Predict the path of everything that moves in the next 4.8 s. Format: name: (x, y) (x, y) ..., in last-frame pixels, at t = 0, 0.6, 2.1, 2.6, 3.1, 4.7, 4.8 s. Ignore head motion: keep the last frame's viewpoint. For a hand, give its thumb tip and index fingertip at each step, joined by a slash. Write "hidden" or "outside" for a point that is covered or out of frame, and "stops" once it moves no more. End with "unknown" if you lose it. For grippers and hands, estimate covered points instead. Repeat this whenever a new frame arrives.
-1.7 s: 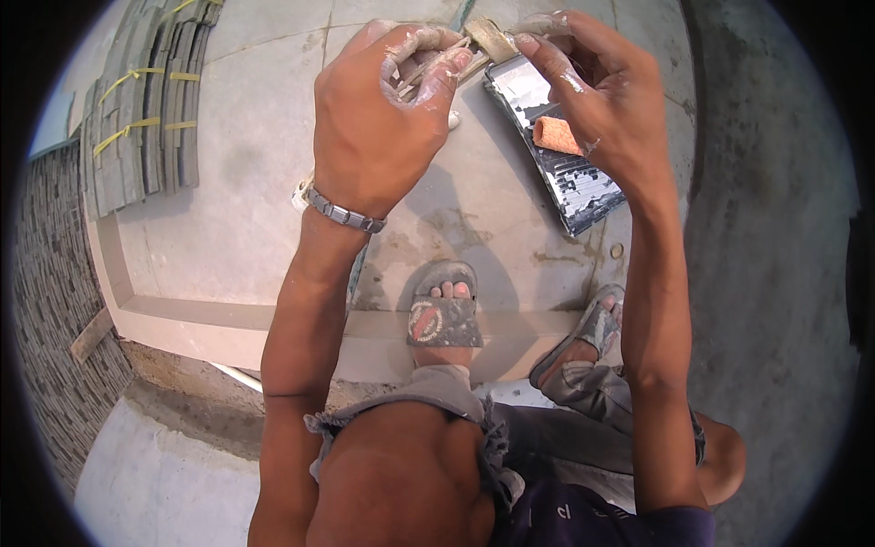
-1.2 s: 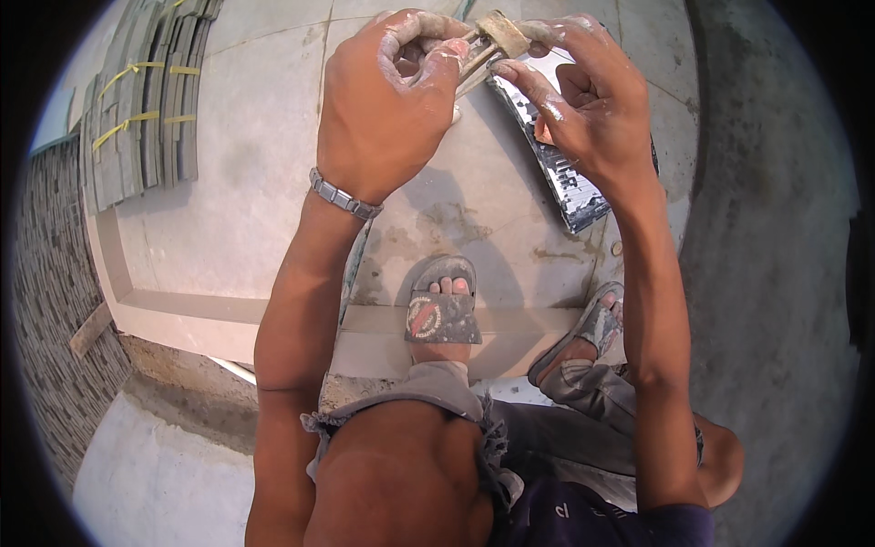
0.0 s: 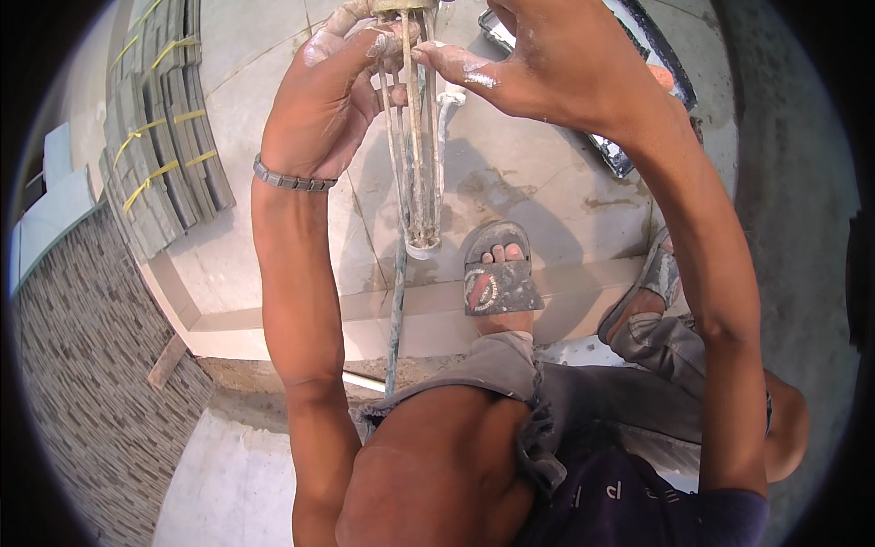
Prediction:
paint roller frame with wire cage and white handle: (414, 137) (432, 145) (412, 135) (432, 136) (429, 140) (384, 211) (450, 188)
long thin wire: hidden hidden hidden hidden hidden (445, 50) (493, 3)
left hand: (360, 28)/(385, 7) (350, 61)/(393, 19) (382, 27)/outside (402, 43)/outside (413, 47)/(390, 16) (273, 91)/(292, 54) (341, 62)/(350, 30)
right hand: (446, 32)/outside (454, 50)/(432, 21) (452, 43)/outside (463, 33)/outside (465, 51)/outside (729, 266)/(729, 271) (710, 275)/(716, 280)

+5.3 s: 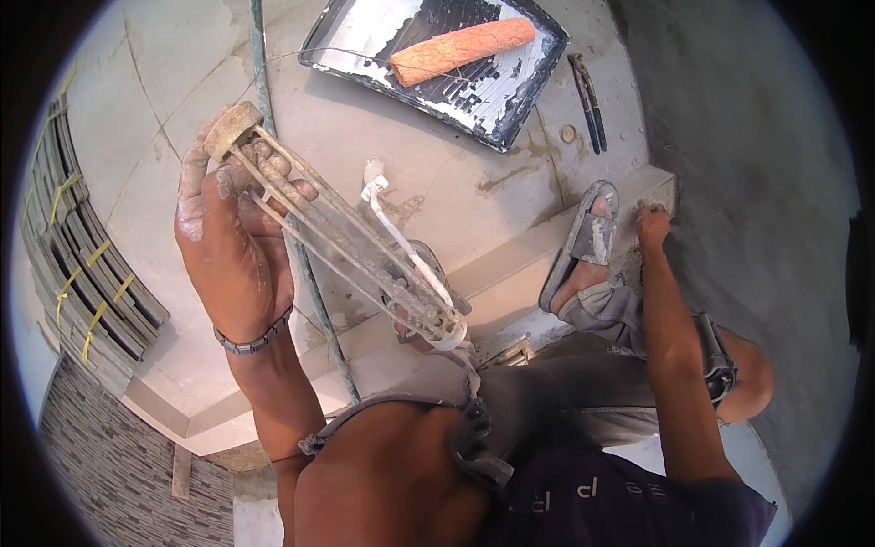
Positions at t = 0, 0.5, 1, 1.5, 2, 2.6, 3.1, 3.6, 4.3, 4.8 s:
paint roller frame with wire cage and white handle: (344, 235) (313, 227) (335, 214) (326, 230) (337, 234) (330, 250) (321, 263) (322, 274) (309, 273) (321, 268)
small metal nail: hidden hidden hidden (635, 154) (341, 134) hidden hidden hidden hidden hidden
long thin wire: (344, 52) (335, 40) (345, 22) (315, 40) (306, 51) (308, 70) (304, 71) hidden hidden hidden
left hand: (214, 166)/(222, 127) (182, 152)/(206, 121) (205, 144)/(223, 103) (232, 143)/(240, 99) (239, 158)/(239, 116) (247, 175)/(244, 126) (249, 179)/(242, 131) (259, 193)/(248, 140) (209, 222)/(225, 135) (249, 198)/(242, 126)
right hand: (637, 207)/(645, 206) (627, 209)/(634, 208) (627, 219)/(633, 215) (648, 154)/(645, 157) (355, 146)/(350, 142) (325, 171)/(318, 154) (313, 186)/(308, 161) (331, 209)/(337, 208) (316, 215)/(310, 172) (328, 219)/(318, 197)

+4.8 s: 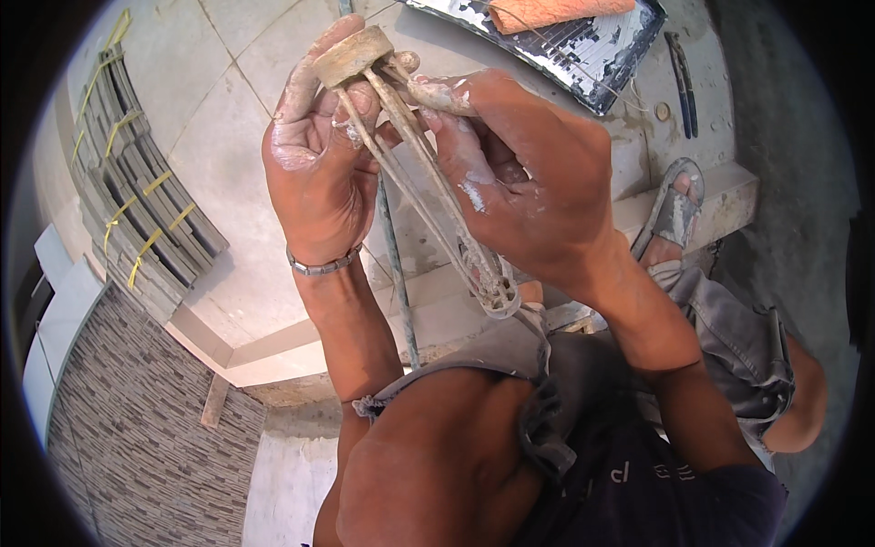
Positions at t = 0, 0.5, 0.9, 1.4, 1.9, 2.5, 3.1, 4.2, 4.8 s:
paint roller frame with wire cage and white handle: (427, 181) (427, 192) (420, 199) (444, 201) (425, 201) (481, 177) (515, 133) (489, 85) (419, 195)
small metal nail: hidden hidden (535, 56) (499, 56) hidden hidden hidden hidden (304, 87)
left hand: (356, 91)/(349, 29) (360, 114)/(345, 43) (324, 120)/(339, 43) (365, 134)/(358, 46) (334, 134)/(374, 38) (389, 97)/(416, 47) (468, 28)/outside (394, 9)/outside (331, 168)/(300, 130)
right hand: (445, 128)/(440, 99) (466, 160)/(447, 120) (580, 125)/(557, 85) (506, 135)/(496, 104) (493, 122)/(496, 79) (455, 99)/(480, 58) outside outside (344, 107)/(338, 135)

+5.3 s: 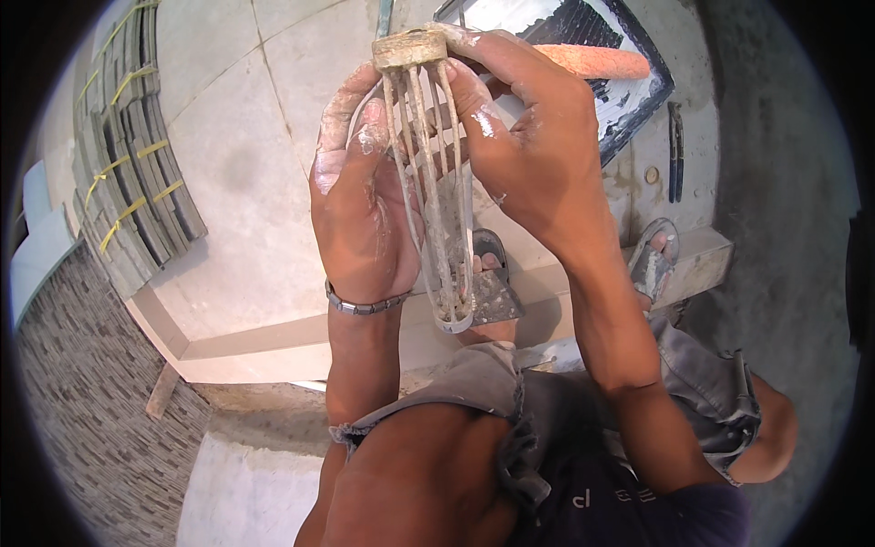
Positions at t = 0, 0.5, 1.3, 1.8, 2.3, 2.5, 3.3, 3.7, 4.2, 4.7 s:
paint roller frame with wire cage and white handle: (435, 189) (457, 180) (504, 186) (512, 191) (509, 189) (507, 190) (523, 184) (567, 177) (513, 155) (521, 147)
small metal nail: (414, 76) (496, 77) (523, 87) (506, 90) (537, 81) (549, 79) (602, 69) (624, 94) (604, 70) (592, 64)
left hand: (364, 120)/(375, 73) (379, 98)/(404, 59) (443, 89)/(454, 53) (453, 88)/(458, 59) (444, 91)/(448, 62) (442, 98)/(439, 64) (510, 105)/(458, 47) (583, 133)/(541, 53) (552, 107)/(540, 34) (548, 102)/(544, 38)
right hand: (448, 83)/(448, 56) (537, 117)/(531, 90) (563, 120)/(567, 95) (556, 153)/(546, 105) (541, 136)/(539, 111) (538, 126)/(535, 106) (615, 119)/(623, 108) (662, 109)/(665, 89) (642, 86)/(648, 61) (630, 85)/(629, 58)

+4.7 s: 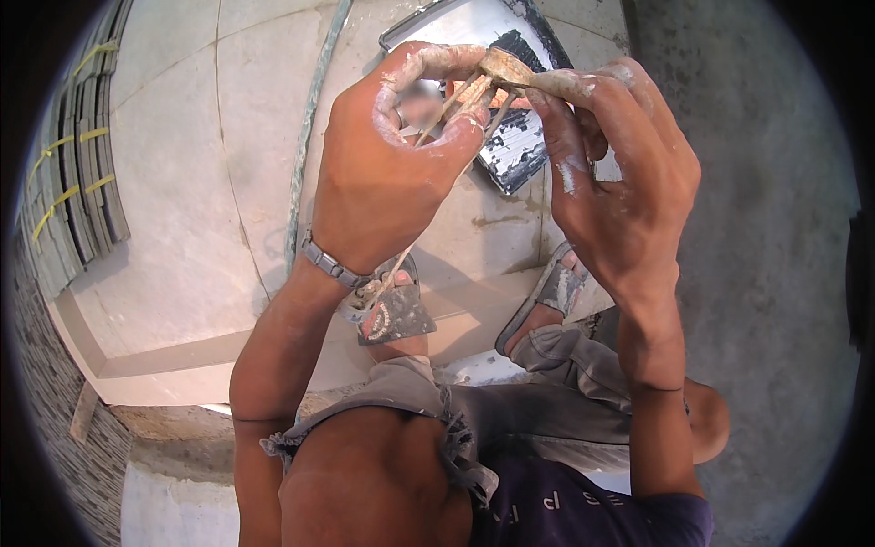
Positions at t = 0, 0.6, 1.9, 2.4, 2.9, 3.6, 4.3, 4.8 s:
paint roller frame with wire cage and white handle: (444, 157) (445, 175) (428, 188) (423, 188) (441, 166) (396, 174) (387, 188) (382, 191)
small metal nail: (517, 86) hidden hidden (506, 93) (496, 91) (482, 90) hidden hidden
left hand: (473, 119)/(479, 64) (480, 124)/(491, 70) (460, 109)/(454, 54) (458, 111)/(459, 59) (477, 111)/(477, 59) (390, 79)/(385, 46) (378, 102)/(349, 57) (366, 105)/(345, 58)
right hand: (548, 106)/(550, 82) (551, 107)/(544, 74) (524, 109)/(510, 98) (526, 100)/(527, 98) (549, 100)/(547, 76) (489, 117)/(485, 115) (419, 130)/(421, 117) (412, 120)/(410, 133)

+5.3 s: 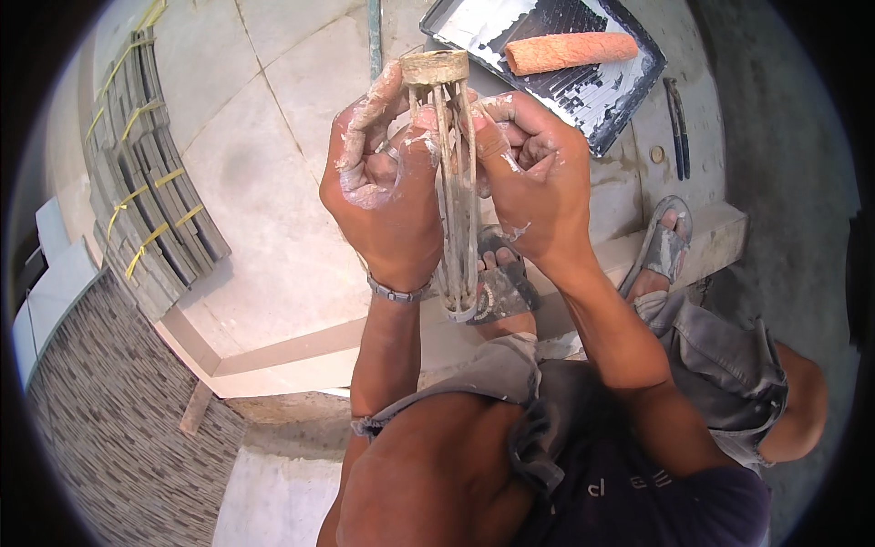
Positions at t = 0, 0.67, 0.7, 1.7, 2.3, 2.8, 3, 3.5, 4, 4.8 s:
paint roller frame with wire cage and white handle: (454, 191) (447, 193) (443, 191) (326, 212) (350, 204) (296, 296) (322, 324) (365, 347) (379, 341) (230, 431)
small metal nail: hidden hidden hidden hidden hidden (471, 153) (475, 187) hidden hidden hidden
long thin wire: hidden hidden hidden (329, 119) (346, 121) (322, 216) (346, 262) hidden hidden hidden
left hand: (421, 115)/(384, 76) (410, 112)/(378, 71) (401, 112)/(370, 72) (289, 166)/(287, 134) (291, 155)/(289, 107) (246, 277)/(241, 175) (295, 325)/(275, 236) (337, 303)/(350, 310) (396, 355)/(369, 286) (344, 397)/(195, 416)
right hand: (468, 114)/(463, 133) (465, 109)/(467, 118) (461, 106)/(464, 114) (346, 153)/(360, 157) (360, 154)/(372, 158) (482, 159)/(494, 163) (485, 187)/(495, 181) (412, 340)/(363, 307) (404, 325)/(377, 282) (342, 526)/(221, 531)

